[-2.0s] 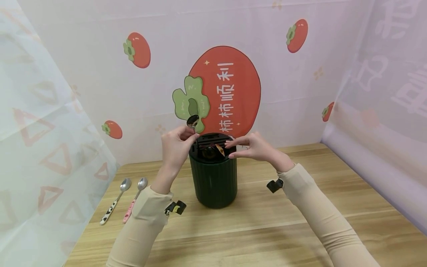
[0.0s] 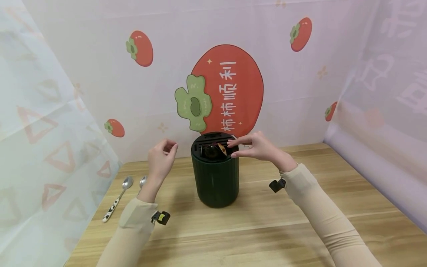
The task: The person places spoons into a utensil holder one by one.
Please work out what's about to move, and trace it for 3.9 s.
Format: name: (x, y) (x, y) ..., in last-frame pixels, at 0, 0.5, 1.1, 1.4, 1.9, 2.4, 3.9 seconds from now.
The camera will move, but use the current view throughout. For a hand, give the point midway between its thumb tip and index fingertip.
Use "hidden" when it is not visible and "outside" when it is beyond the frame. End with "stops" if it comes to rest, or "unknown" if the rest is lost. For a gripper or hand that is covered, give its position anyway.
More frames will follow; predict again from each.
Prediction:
left hand: (176, 145) (164, 158) (155, 168) (150, 173) (144, 180) (137, 193) (135, 194)

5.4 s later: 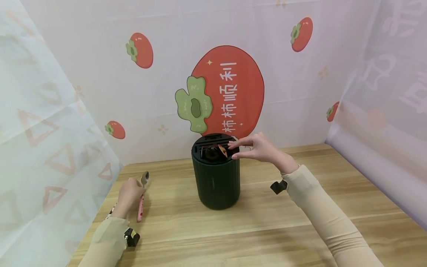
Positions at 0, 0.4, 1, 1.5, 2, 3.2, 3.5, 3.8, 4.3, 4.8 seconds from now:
pink-handled spoon: (143, 197) (145, 193) (148, 188) (152, 184) (157, 179) (167, 165) (170, 162) (171, 160) (174, 156) (178, 152)
left hand: (140, 194) (143, 190) (150, 184) (153, 179) (156, 175) (167, 161) (170, 159) (172, 156) (175, 152) (179, 148)

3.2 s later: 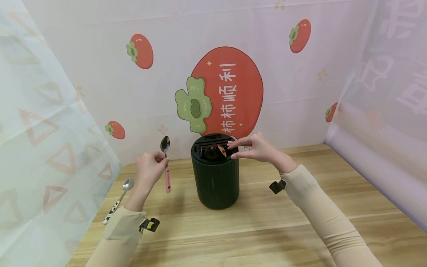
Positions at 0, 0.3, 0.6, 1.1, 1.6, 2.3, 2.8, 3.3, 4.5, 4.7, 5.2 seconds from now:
pink-handled spoon: (166, 165) (169, 161) (171, 159) (174, 155) (178, 151) (181, 142) (182, 136) (186, 131) (194, 129) (195, 129) (198, 131)
left hand: (167, 161) (170, 158) (172, 156) (174, 152) (179, 148) (181, 139) (182, 131) (186, 126) (195, 126) (196, 126) (198, 129)

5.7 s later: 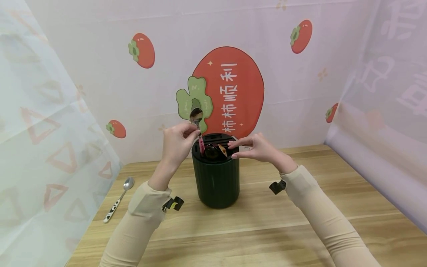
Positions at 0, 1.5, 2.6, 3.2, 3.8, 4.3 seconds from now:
pink-handled spoon: (199, 133) (201, 142) hidden hidden hidden hidden
left hand: (199, 130) (200, 143) (170, 147) (158, 155) (143, 166) (132, 173)

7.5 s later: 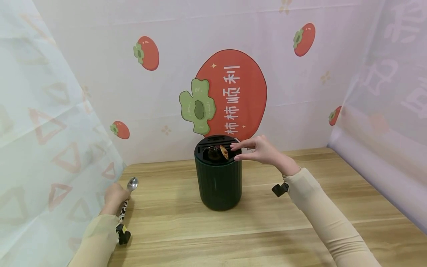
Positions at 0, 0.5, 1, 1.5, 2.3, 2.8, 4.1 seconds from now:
spoon with cow-print handle: (127, 201) (131, 200) (132, 197) (135, 193) (145, 184) (150, 180) (156, 174)
left hand: (123, 199) (126, 198) (129, 197) (132, 194) (142, 183) (147, 178) (153, 171)

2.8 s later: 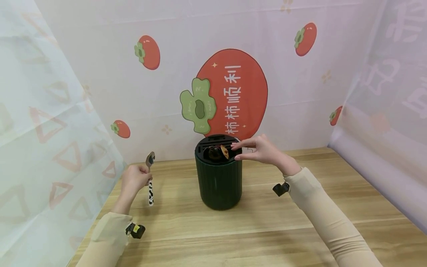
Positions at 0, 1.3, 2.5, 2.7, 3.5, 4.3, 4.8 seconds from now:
spoon with cow-print handle: (150, 179) (156, 174) (174, 158) (176, 157) (185, 146) (190, 137) (192, 133)
left hand: (147, 177) (154, 171) (172, 155) (175, 153) (184, 143) (189, 133) (190, 128)

